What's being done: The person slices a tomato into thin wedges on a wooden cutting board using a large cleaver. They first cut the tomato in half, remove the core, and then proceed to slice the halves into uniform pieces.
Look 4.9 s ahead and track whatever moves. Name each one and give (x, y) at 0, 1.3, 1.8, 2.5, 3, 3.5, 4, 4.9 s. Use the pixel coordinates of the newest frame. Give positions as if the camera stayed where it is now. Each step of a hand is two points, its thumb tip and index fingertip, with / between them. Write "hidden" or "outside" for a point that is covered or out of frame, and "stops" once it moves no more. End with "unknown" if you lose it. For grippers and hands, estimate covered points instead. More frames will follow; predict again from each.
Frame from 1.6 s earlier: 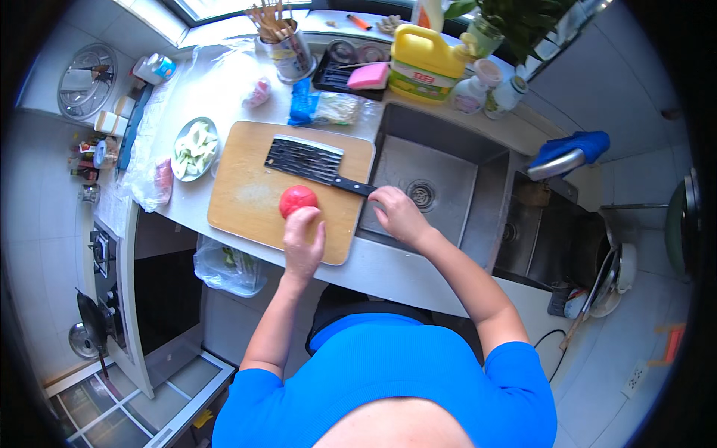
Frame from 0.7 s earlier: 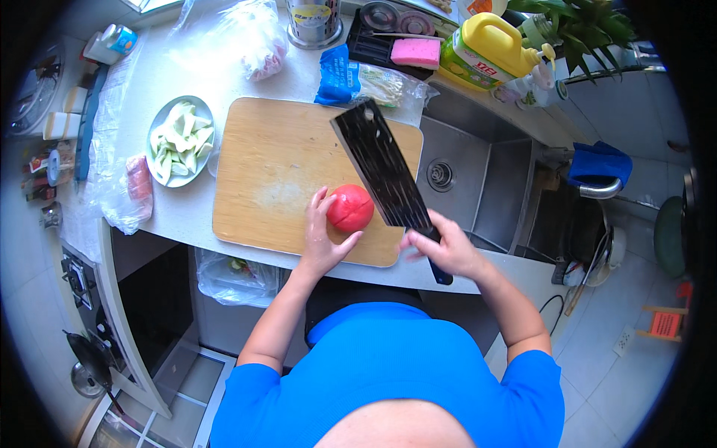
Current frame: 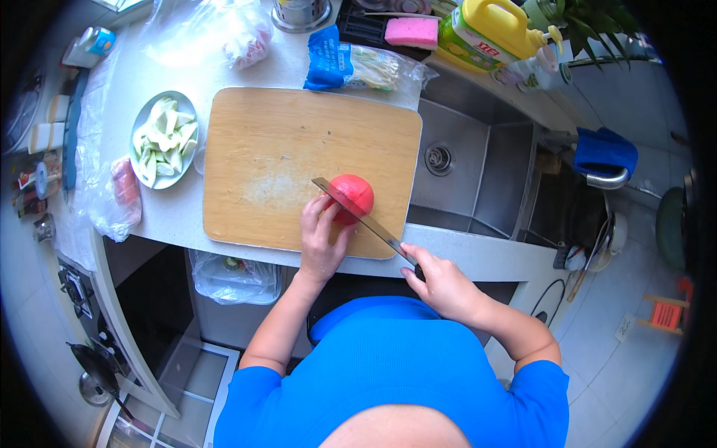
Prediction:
black cleaver: (361, 216) (351, 204) (336, 192) (345, 198) (325, 252) (319, 251) (309, 241) (308, 236)
red tomato / tomato half: (350, 198) (349, 198) (350, 199) (316, 235) (314, 223) stops
left hand: (348, 227)/(338, 201) (349, 226)/(336, 202) (361, 221)/(329, 188) (332, 254)/(292, 214) (332, 248)/(309, 218) (335, 250)/(301, 216) (340, 249)/(310, 219) (340, 252)/(313, 225)
right hand: (403, 273)/(405, 248) (394, 245)/(398, 236) (377, 236)/(378, 220) (381, 250)/(379, 234) (386, 278)/(369, 248) (376, 274)/(362, 245) (367, 264)/(353, 237) (367, 261)/(352, 236)

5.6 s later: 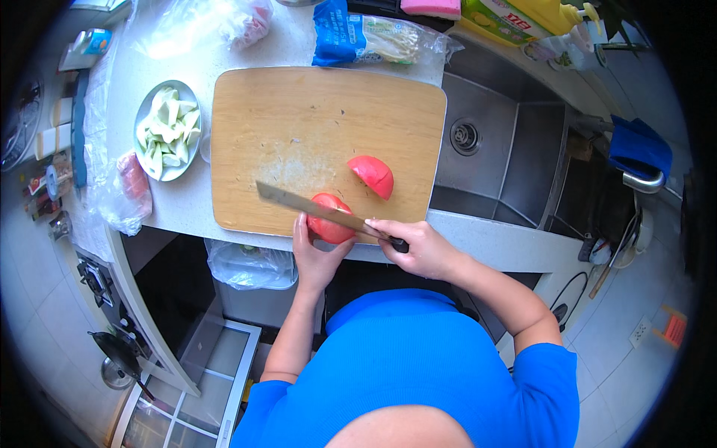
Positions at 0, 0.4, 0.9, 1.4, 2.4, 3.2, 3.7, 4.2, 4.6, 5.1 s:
black cleaver: (323, 212) (376, 147) (455, 158) (475, 173) (494, 162) (512, 143) (495, 139) (498, 141) (505, 135) (473, 130)
red tomato / tomato half: (330, 218) (334, 230) (352, 212) (369, 231) (383, 244) (401, 251) (408, 270) (412, 265) (402, 252) (418, 256)
left hand: (353, 239)/(314, 204) (322, 264)/(340, 193) (299, 219)/(359, 165) (314, 232)/(377, 185) (344, 259)/(392, 194) (353, 238)/(411, 196) (375, 252)/(433, 207) (375, 230)/(435, 200) (358, 240)/(416, 194) (391, 209)/(427, 180)
right hand: (379, 245)/(366, 221) (411, 237)/(410, 229) (457, 276)/(452, 267) (467, 288)/(465, 284) (477, 282)/(475, 279) (484, 283)/(483, 282) (486, 282)/(488, 280) (486, 275)/(490, 276) (479, 273)/(481, 277) (487, 259)/(489, 259)

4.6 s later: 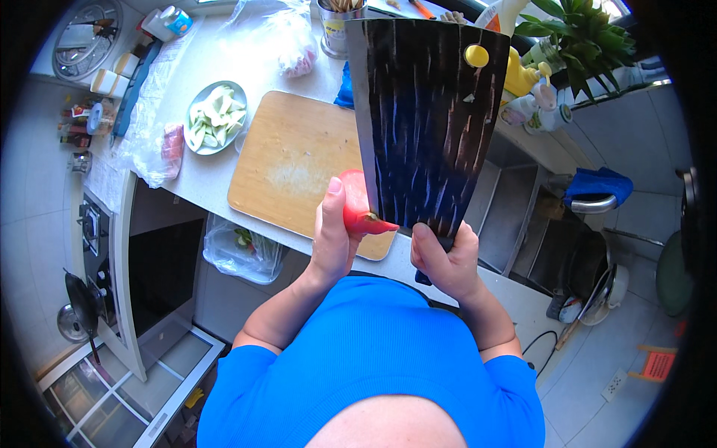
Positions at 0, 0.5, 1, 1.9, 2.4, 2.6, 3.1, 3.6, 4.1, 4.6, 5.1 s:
black cleaver: (423, 129) (407, 129) (423, 129) (426, 127) (368, 143) stops
red tomato / tomato half: (358, 205) (371, 219) (368, 197) (367, 187) (288, 189) (303, 196) (331, 206) (336, 212) (307, 207) (306, 192) (315, 199)
left hand: (331, 178)/(376, 175) (355, 170)/(386, 173) (343, 161)/(386, 174) (343, 159)/(378, 165) (252, 184)/(288, 169) (295, 217)/(301, 170) (351, 246)/(316, 169) (350, 245)/(328, 181) (297, 236)/(312, 180) (327, 212)/(295, 169) (337, 214)/(302, 182)
right hand: (413, 231)/(417, 239) (421, 223)/(425, 229) (422, 204)/(423, 213) (420, 198)/(420, 213) (398, 186)/(396, 166) (393, 178)/(389, 157) (351, 205)/(346, 209) (347, 217)/(352, 215) (332, 219)/(338, 216) (337, 222)/(336, 217) (244, 257)/(230, 249)

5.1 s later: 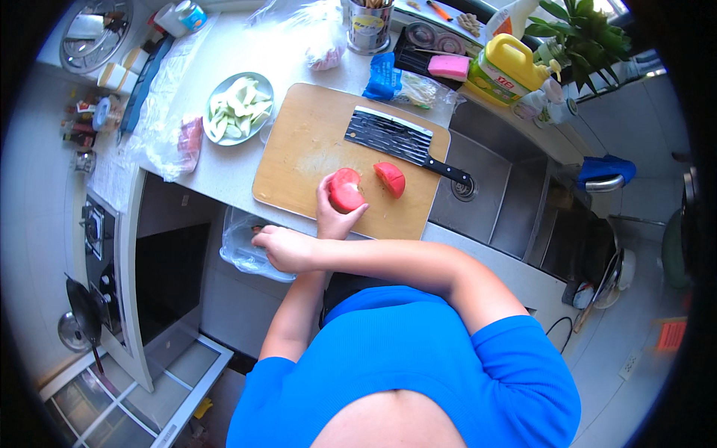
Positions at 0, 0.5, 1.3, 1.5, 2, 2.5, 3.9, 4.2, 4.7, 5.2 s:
black cleaver: (393, 138) (393, 138) (395, 138) (394, 138) (405, 130) (452, 136) (443, 117) (440, 116) (435, 121) (406, 123)
red tomato / tomato half: (345, 190) (330, 173) stops
red tomato half: (390, 179) (390, 178) (390, 186) (378, 179) (368, 188) (394, 183) (407, 181) (407, 184) (407, 187) (382, 191)
left hand: (366, 206)/(331, 174) (351, 192)/(319, 154) (395, 196)/(397, 169) (375, 155)/(382, 162) (347, 162)/(373, 169) (377, 165)/(396, 163) (389, 160)/(414, 159) (388, 161)/(414, 159) (393, 161)/(424, 166) (359, 166)/(390, 176)
right hand: (272, 251)/(256, 244) (390, 196)/(403, 166) (433, 173)/(431, 163) (442, 170)/(442, 160) (431, 183)/(435, 168) (455, 199)/(448, 197) (455, 178)/(452, 184) (454, 177)/(450, 181) (453, 181)/(448, 184) (432, 170)/(436, 153)

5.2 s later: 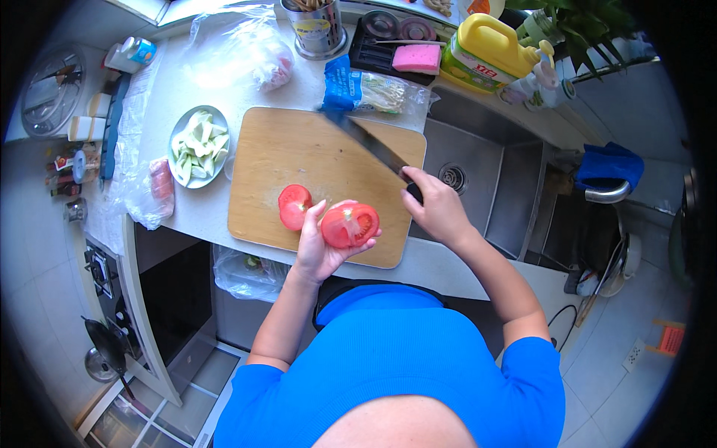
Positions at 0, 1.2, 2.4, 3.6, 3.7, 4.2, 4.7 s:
black cleaver: (367, 143) (316, 236) (300, 234) (356, 158) stops
red tomato half: (350, 225) (362, 197) (359, 195) (352, 212) (350, 210) stops
left hand: (322, 200)/(358, 204) (346, 211)/(348, 179) (343, 212)/(358, 180) (376, 239)/(342, 188) (378, 238)/(342, 186) (380, 239)/(341, 186) (363, 229)/(345, 184)
right hand: (403, 192)/(407, 170) (407, 279)/(394, 239) (392, 263)/(377, 231) (360, 215)/(366, 198) (359, 218)/(365, 201) (366, 215)/(369, 204) (370, 210)/(373, 201)

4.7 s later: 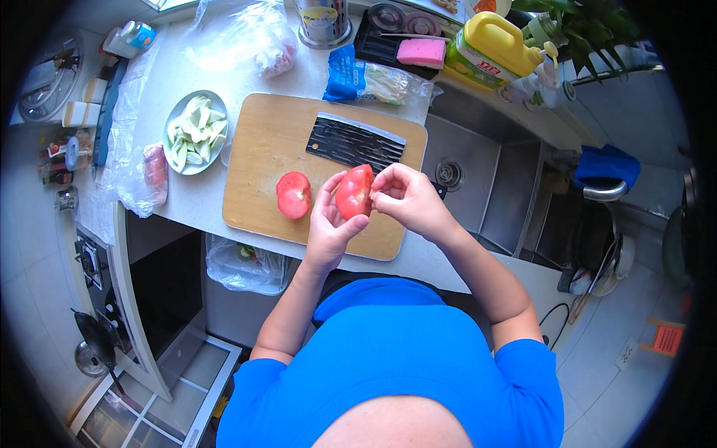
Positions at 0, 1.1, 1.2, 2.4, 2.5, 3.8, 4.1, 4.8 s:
black cleaver: (358, 144) (357, 145) (356, 148) (345, 188) (348, 191) (355, 183) (355, 196) (342, 184)
red tomato half: (354, 193) (352, 203) (349, 203) (352, 204) (351, 205) (350, 209) (344, 209) (357, 225)
left hand: (365, 216)/(346, 171) (357, 208)/(339, 187) (358, 215)/(337, 189) (366, 221)/(341, 197) (366, 221)/(341, 198) (361, 227)/(334, 199) (353, 223)/(331, 199) (360, 239)/(342, 210)
right hand: (372, 197)/(375, 189) (400, 179)/(394, 152) (400, 181)/(396, 153) (380, 217)/(384, 205) (386, 219)/(389, 208) (385, 215)/(383, 209) (394, 228)/(394, 217) (374, 220)/(377, 209)

